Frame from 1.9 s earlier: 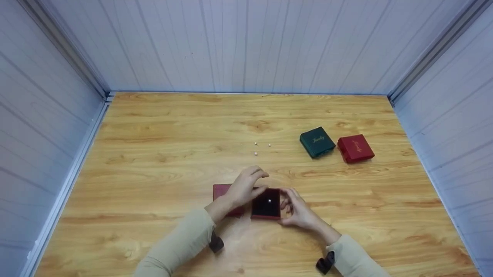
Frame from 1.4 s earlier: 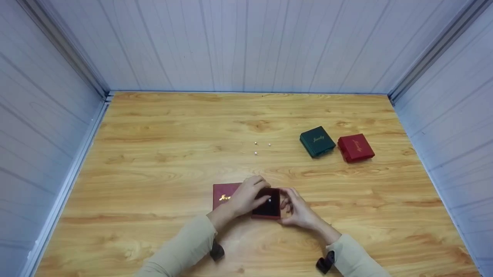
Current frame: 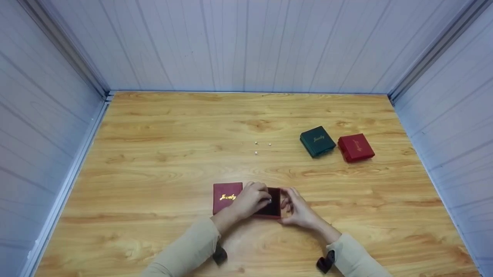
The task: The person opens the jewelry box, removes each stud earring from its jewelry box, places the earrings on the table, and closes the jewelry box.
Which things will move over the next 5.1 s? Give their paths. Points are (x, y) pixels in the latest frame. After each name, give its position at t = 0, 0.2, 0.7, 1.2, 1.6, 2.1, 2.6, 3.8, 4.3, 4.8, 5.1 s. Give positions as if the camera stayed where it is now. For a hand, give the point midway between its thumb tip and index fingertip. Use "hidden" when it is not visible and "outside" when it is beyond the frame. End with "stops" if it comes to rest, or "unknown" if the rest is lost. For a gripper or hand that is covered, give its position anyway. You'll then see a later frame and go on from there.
pearl stud earring: (270, 200) (270, 200) (271, 196) (270, 188) (269, 179) (270, 169) hidden hidden hidden hidden hidden
left hand: (269, 199) (269, 198) (270, 195) (268, 186) (267, 177) (267, 166) (267, 158) (267, 152) (268, 152) (268, 150) (269, 148)

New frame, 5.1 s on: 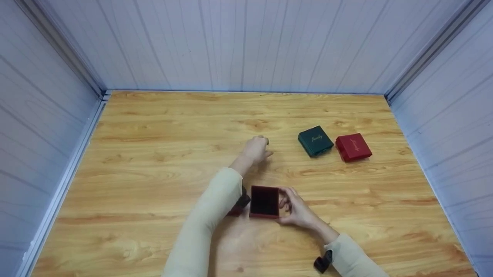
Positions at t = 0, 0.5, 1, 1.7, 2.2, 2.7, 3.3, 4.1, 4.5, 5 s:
red jewelry box lid with gold lettering: (235, 210) (235, 210) (235, 210) (235, 210) (235, 210) (231, 198) (231, 198) (235, 194) (241, 194) (249, 196)
left hand: (267, 148) (263, 147) (256, 151) (245, 169) (238, 179) (233, 194) (233, 198) (234, 194) (240, 194) (249, 196)

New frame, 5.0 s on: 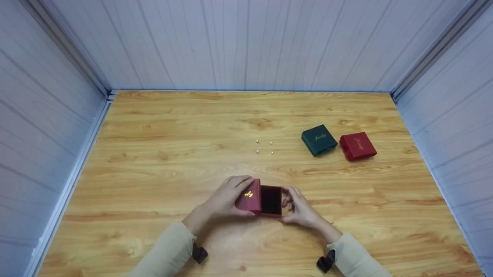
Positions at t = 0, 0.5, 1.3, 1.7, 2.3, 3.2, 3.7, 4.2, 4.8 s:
red jewelry box lid with gold lettering: (247, 195) (258, 197) (270, 199) (270, 200) (271, 200) (271, 201) (270, 201) (268, 200) (266, 199)
left hand: (251, 194) (262, 197) (273, 199) (275, 199) (274, 201) (274, 201) (272, 202) (271, 195) (252, 177)
right hand: (278, 202) (277, 202) (278, 202) (278, 202) (278, 203) (277, 202) (278, 201) (280, 200) (270, 194)

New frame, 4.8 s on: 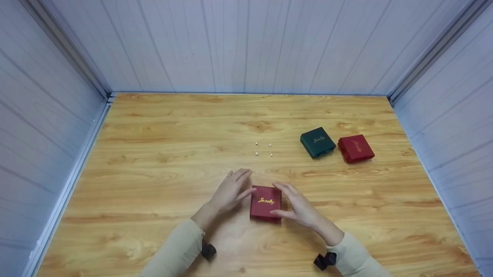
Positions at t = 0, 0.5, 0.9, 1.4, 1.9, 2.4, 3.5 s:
red jewelry box lid with gold lettering: (266, 201) (266, 201) (264, 201) (263, 201) (267, 198) (282, 190) (315, 176)
left hand: (251, 178) (234, 171) (225, 168) (216, 161) (211, 159) unknown
right hand: (270, 196) (260, 201) (257, 203) (257, 202) (261, 198) (277, 189) (314, 173)

